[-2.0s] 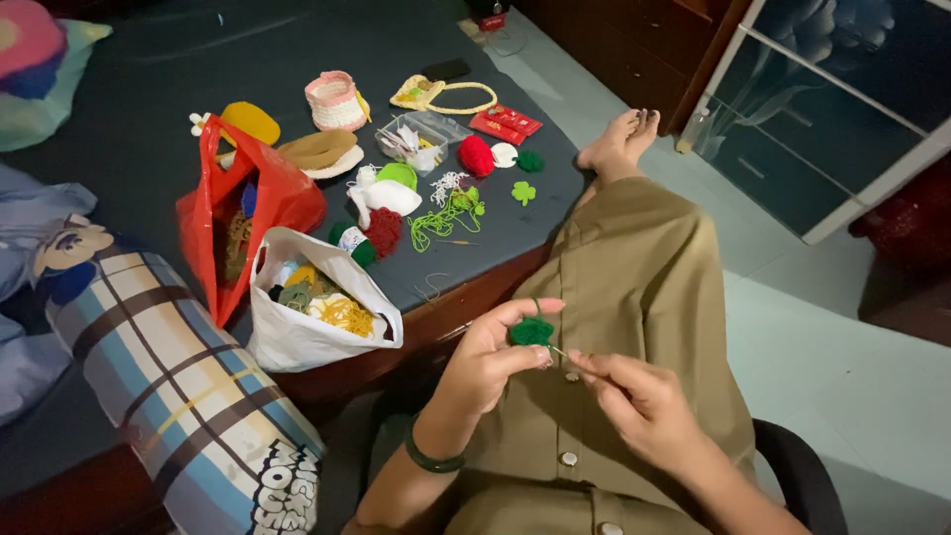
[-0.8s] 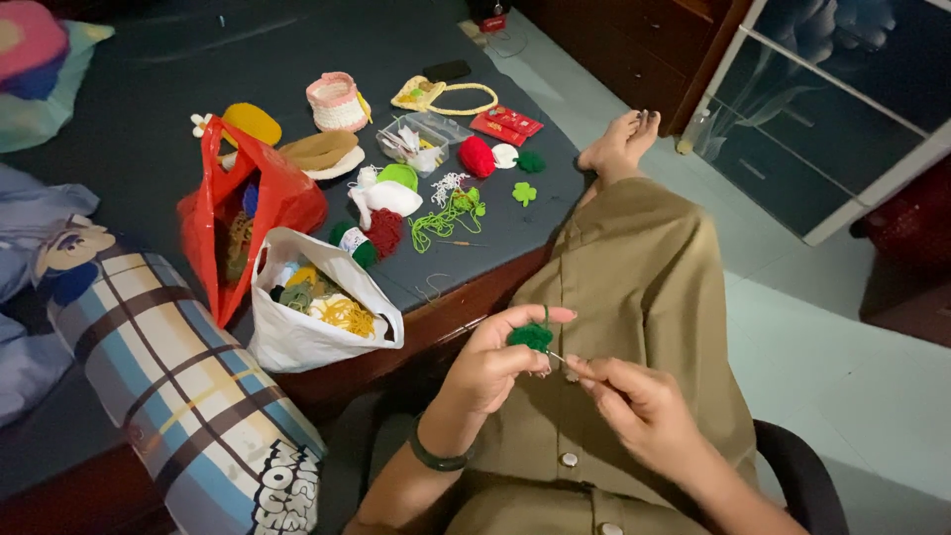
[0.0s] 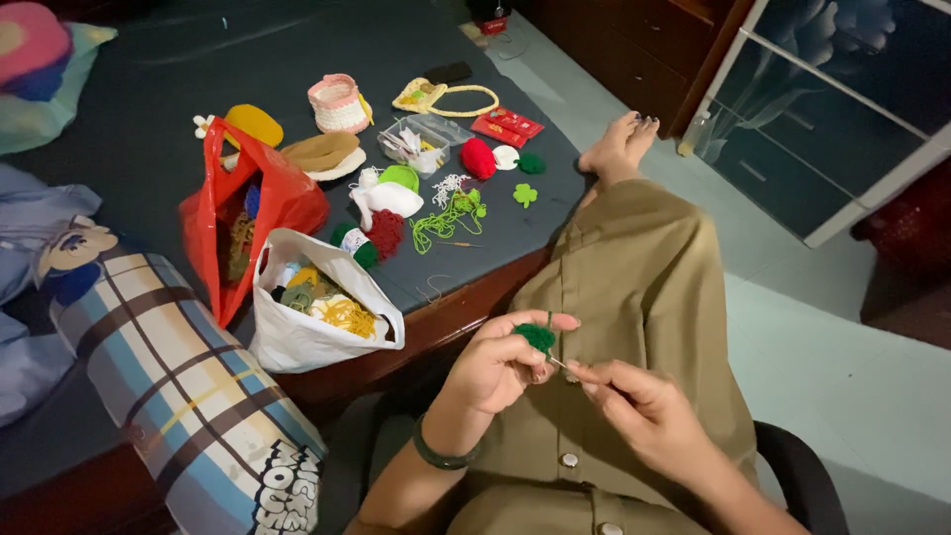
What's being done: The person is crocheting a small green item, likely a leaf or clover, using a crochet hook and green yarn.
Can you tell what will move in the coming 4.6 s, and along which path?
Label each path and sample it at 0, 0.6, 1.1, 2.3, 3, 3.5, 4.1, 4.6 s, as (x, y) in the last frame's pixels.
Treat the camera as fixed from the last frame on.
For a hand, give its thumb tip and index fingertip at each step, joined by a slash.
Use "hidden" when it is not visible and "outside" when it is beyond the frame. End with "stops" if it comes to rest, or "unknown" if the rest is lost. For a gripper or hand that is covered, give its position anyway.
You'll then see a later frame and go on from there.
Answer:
left hand: (533, 358)/(566, 324) (532, 353)/(566, 319) (533, 354)/(567, 320) (563, 360)/(573, 322) (555, 366)/(562, 308) (552, 370)/(565, 305) (532, 356)/(562, 311) (537, 361)/(566, 320)
right hand: (598, 394)/(571, 375) (598, 394)/(575, 360) (598, 392)/(575, 367) (598, 377)/(584, 370) (594, 377)/(574, 342) (598, 383)/(573, 352) (592, 389)/(558, 355) (597, 398)/(557, 355)

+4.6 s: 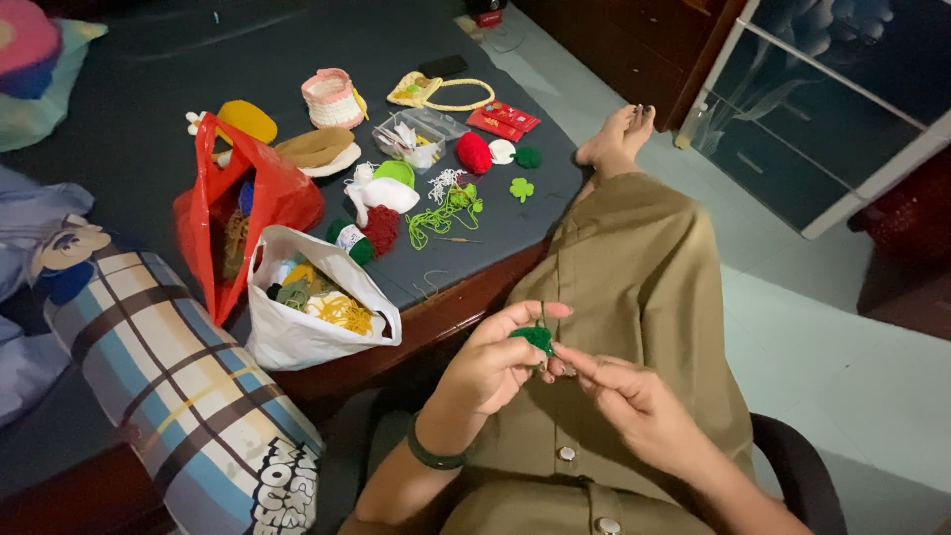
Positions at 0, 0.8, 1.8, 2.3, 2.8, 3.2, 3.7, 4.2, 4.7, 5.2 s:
small dark green crochet piece: (535, 339) (537, 343) (543, 337) (554, 354) (563, 357) (562, 368) (550, 353) (544, 353) (541, 355) (538, 359)
left hand: (533, 355)/(562, 313) (531, 355)/(564, 321) (550, 357)/(564, 302) (566, 371)/(581, 318) (562, 364)/(575, 318) (548, 361)/(566, 325) (561, 366)/(569, 303) (556, 368)/(563, 295) (545, 369)/(567, 304) (541, 365)/(570, 310)
right hand: (593, 391)/(553, 348) (602, 400)/(556, 361) (594, 375)/(566, 340) (603, 373)/(577, 350) (604, 375)/(582, 355) (601, 379)/(577, 355) (599, 373)/(579, 353) (599, 378)/(579, 361) (600, 381)/(581, 365) (602, 388)/(581, 364)

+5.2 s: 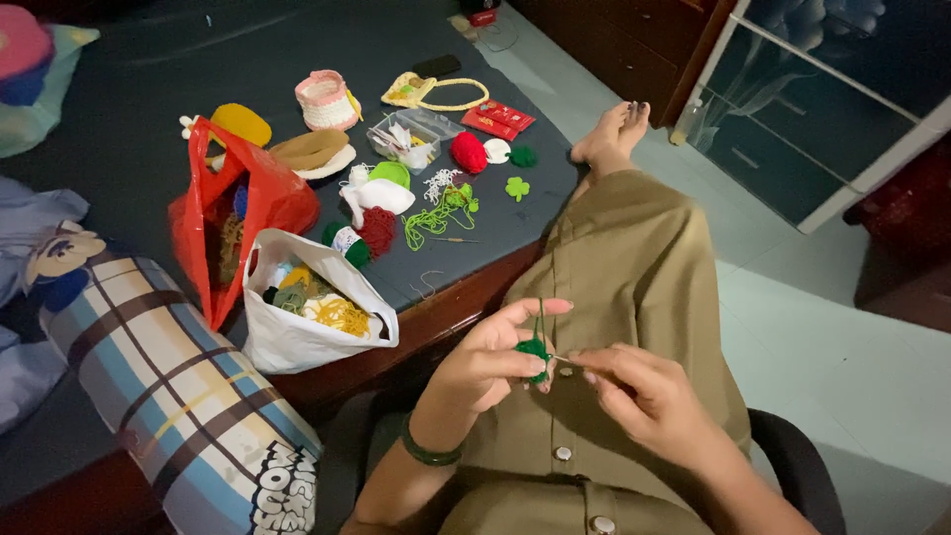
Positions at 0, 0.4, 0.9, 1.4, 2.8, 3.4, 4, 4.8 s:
small dark green crochet piece: (533, 357) (535, 355) (543, 360) (557, 359) (545, 376) (545, 377) (561, 343) (572, 321)
yellow-handled crochet hook: (585, 369) (586, 375) (588, 369) (589, 362) (570, 368) (566, 371) (573, 343) (575, 337)
left hand: (536, 363)/(565, 307) (537, 367)/(568, 313) (554, 383)/(570, 310) (565, 378)/(571, 300) (528, 363)/(539, 299) (530, 361)/(536, 301) (543, 341)/(539, 285) (558, 346)/(517, 287)
right hand: (598, 386)/(576, 362) (601, 386)/(577, 378) (601, 377)/(568, 361) (599, 370)/(570, 352) (608, 392)/(564, 362) (606, 398)/(564, 365) (602, 380)/(576, 338) (587, 365)/(574, 346)

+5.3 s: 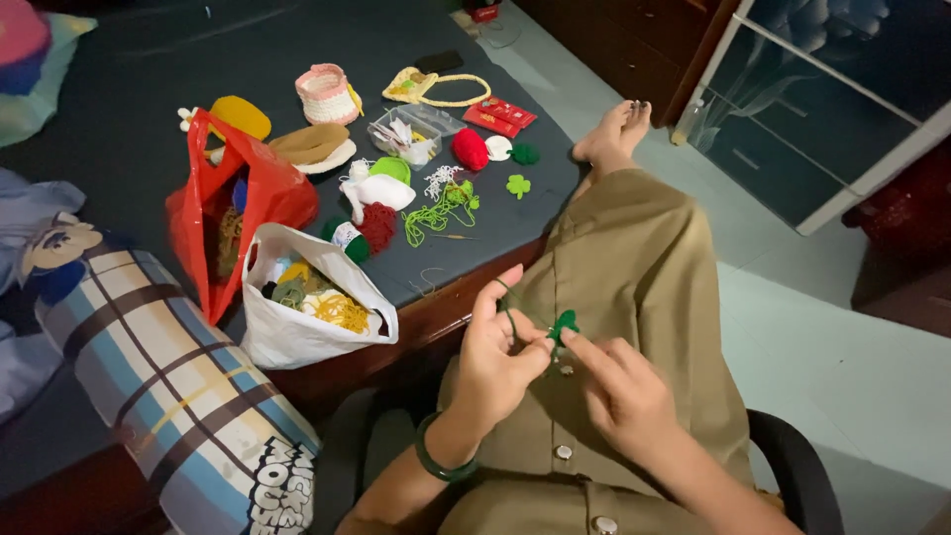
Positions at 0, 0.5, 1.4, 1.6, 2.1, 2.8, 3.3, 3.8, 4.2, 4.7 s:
small dark green crochet piece: (563, 325) (558, 331) (548, 343) (546, 343) (537, 339) (554, 340) (560, 353) (567, 323) (565, 320) (573, 338)
yellow-handled crochet hook: (566, 340) (573, 346) (592, 364) (592, 362) (581, 356) (591, 354) (585, 344) (595, 326) (595, 331) (603, 341)
left hand: (546, 346)/(520, 275) (537, 342)/(545, 278) (558, 366)/(552, 280) (554, 366)/(553, 279) (535, 359)/(557, 291) (567, 363)/(575, 321) (578, 377)/(588, 325) (580, 352)/(564, 287) (556, 335)/(559, 299) (552, 350)/(559, 297)
right hand: (593, 372)/(569, 336) (608, 385)/(568, 342) (600, 369)/(580, 345) (601, 370)/(585, 350) (605, 384)/(580, 353) (595, 367)/(583, 335) (607, 353)/(582, 347) (600, 340)/(580, 311) (580, 348)/(570, 326) (585, 353)/(590, 356)

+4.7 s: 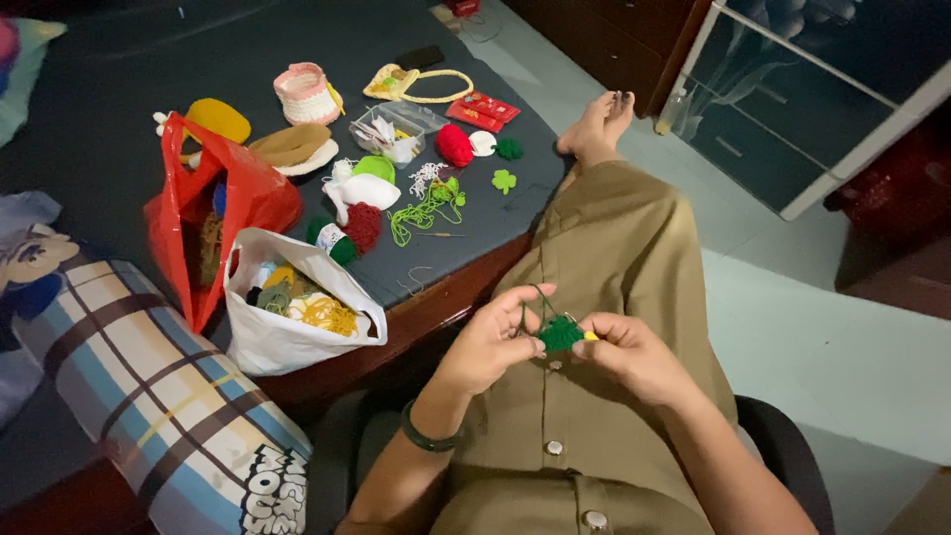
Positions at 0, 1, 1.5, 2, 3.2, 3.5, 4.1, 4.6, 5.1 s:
small dark green crochet piece: (560, 334) (573, 341) (566, 341) (567, 343) (550, 328) (552, 329) (546, 364) (551, 356) (550, 356)
yellow-handled crochet hook: (590, 336) (595, 340) (590, 339) (590, 340) (575, 338) (578, 334) (578, 370) (577, 356) (580, 353)
left hand: (540, 346)/(545, 293) (559, 362)/(562, 293) (552, 361)/(554, 292) (550, 356)/(553, 291) (532, 336)/(532, 281) (534, 336)/(538, 286) (526, 338)/(544, 342) (543, 366)/(556, 321) (532, 361)/(551, 314)
right hand: (573, 349)/(577, 352) (586, 354)/(577, 358) (577, 350)/(578, 352) (578, 358)/(568, 351) (582, 342)/(563, 310) (581, 341)/(561, 312) (583, 383)/(559, 363) (582, 364)/(560, 345) (589, 364)/(564, 348)

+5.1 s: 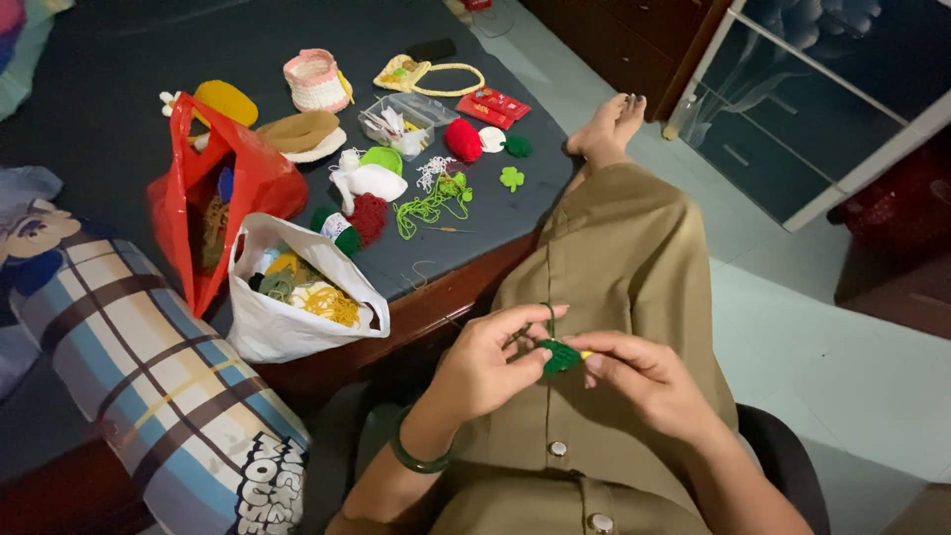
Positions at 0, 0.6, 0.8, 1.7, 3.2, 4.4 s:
small dark green crochet piece: (559, 357) (548, 360) (546, 362) (560, 337) (563, 324) (559, 324)
yellow-handled crochet hook: (587, 355) (585, 354) (594, 357) (597, 348) (588, 331) (586, 333)
left hand: (541, 361)/(562, 314) (537, 356)/(548, 299) (535, 358)/(545, 300) (544, 341)/(540, 289) (556, 346)/(534, 282) (554, 343)/(532, 279)
right hand: (596, 366)/(572, 349) (616, 383)/(570, 356) (606, 380)/(567, 355) (609, 375)/(574, 337) (603, 370)/(580, 325) (596, 367)/(573, 324)

